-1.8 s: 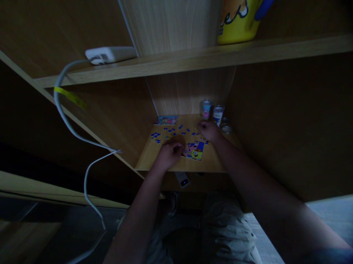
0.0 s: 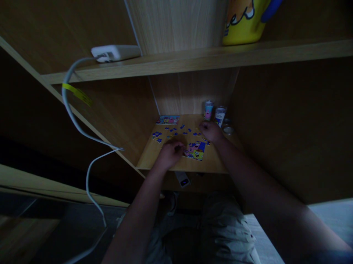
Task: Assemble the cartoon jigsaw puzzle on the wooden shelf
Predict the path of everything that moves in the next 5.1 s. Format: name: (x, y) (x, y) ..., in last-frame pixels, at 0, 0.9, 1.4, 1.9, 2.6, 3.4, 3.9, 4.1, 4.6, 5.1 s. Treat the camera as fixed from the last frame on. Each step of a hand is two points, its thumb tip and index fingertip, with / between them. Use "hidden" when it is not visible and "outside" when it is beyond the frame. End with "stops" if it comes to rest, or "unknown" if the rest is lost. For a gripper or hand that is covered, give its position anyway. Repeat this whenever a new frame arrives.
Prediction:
left hand: (184, 147)/(185, 150) (184, 147)/(185, 151) (184, 147)/(185, 151) (184, 147)/(185, 151) (184, 147)/(185, 151) (183, 146)/(184, 149) (177, 143)/(179, 144) (174, 142)/(177, 144) (176, 141)/(178, 149) (182, 145)/(180, 150)
right hand: (200, 125)/(201, 132) (200, 125)/(202, 132) (200, 125)/(202, 132) (200, 125)/(202, 132) (199, 126)/(201, 132) (199, 131)/(201, 136) (199, 132)/(202, 138) (198, 133)/(202, 139) (209, 122)/(208, 132) (212, 135)/(213, 146)

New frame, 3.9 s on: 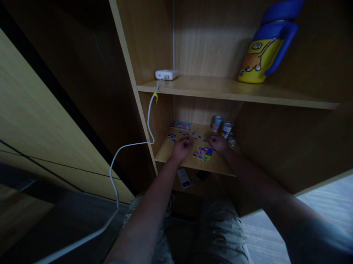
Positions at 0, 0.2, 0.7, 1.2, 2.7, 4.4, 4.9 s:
left hand: (190, 144)/(192, 146) (188, 143)/(190, 145) (190, 143)/(190, 150) (194, 147)/(191, 151) (156, 196)/(153, 190) unknown
right hand: (209, 139)/(210, 145) (208, 140)/(210, 145) (218, 132)/(216, 140) (221, 142)/(220, 151) (220, 153)/(221, 163) (217, 153)/(222, 166) (217, 153)/(222, 165)

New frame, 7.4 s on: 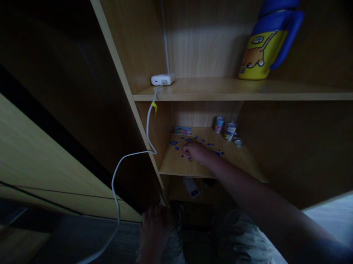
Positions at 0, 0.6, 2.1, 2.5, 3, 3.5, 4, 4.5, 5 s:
small pink jigsaw piece: hidden hidden hidden (182, 155) (178, 152) (179, 152) (199, 152) (200, 153) (200, 155)
right hand: (187, 153)/(185, 155) (187, 151)/(189, 152) (225, 148)/(226, 150) (230, 147)/(229, 146) (228, 145)/(226, 147) stops

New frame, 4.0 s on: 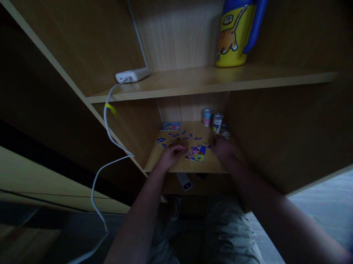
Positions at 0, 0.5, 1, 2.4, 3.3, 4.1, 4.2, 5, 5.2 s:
left hand: (185, 150)/(186, 149) (185, 151)/(186, 151) (186, 152)/(187, 152) (184, 150)/(187, 148) (182, 150)/(189, 150) (180, 144)/(179, 146) (181, 144)/(179, 145) (184, 148)/(184, 148) (184, 148)/(184, 149)

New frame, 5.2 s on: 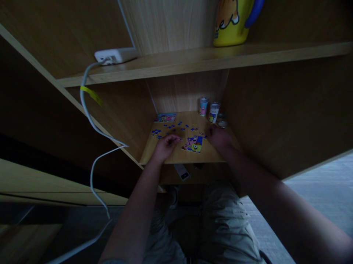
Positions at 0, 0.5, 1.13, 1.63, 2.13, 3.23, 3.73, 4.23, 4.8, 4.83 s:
small pink jigsaw piece: (179, 139) (180, 141) (184, 146) (179, 138) (176, 135) (183, 147) hidden hidden hidden hidden
left hand: (180, 140)/(180, 140) (181, 142)/(183, 141) (183, 145)/(185, 144) (179, 140)/(181, 137) (173, 137)/(176, 134) (178, 145)/(185, 146) (181, 147)/(189, 150) (178, 144)/(183, 146) stops

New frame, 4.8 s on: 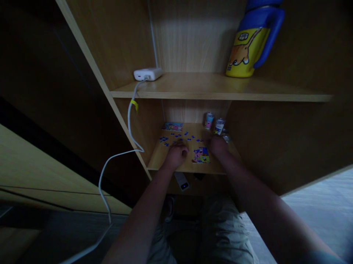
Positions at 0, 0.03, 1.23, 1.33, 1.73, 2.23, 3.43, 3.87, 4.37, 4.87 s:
small pink and blue jigsaw piece: hidden hidden (194, 155) (194, 154) (194, 155) (194, 155) hidden (199, 138) hidden hidden
right hand: (210, 142)/(210, 143) (211, 142)/(211, 143) (194, 157)/(193, 158) (194, 157)/(193, 158) (194, 156)/(192, 157) (194, 155)/(193, 155) (202, 141)/(203, 141) (197, 140)/(200, 139) (212, 152)/(212, 152) (200, 138)/(198, 138)

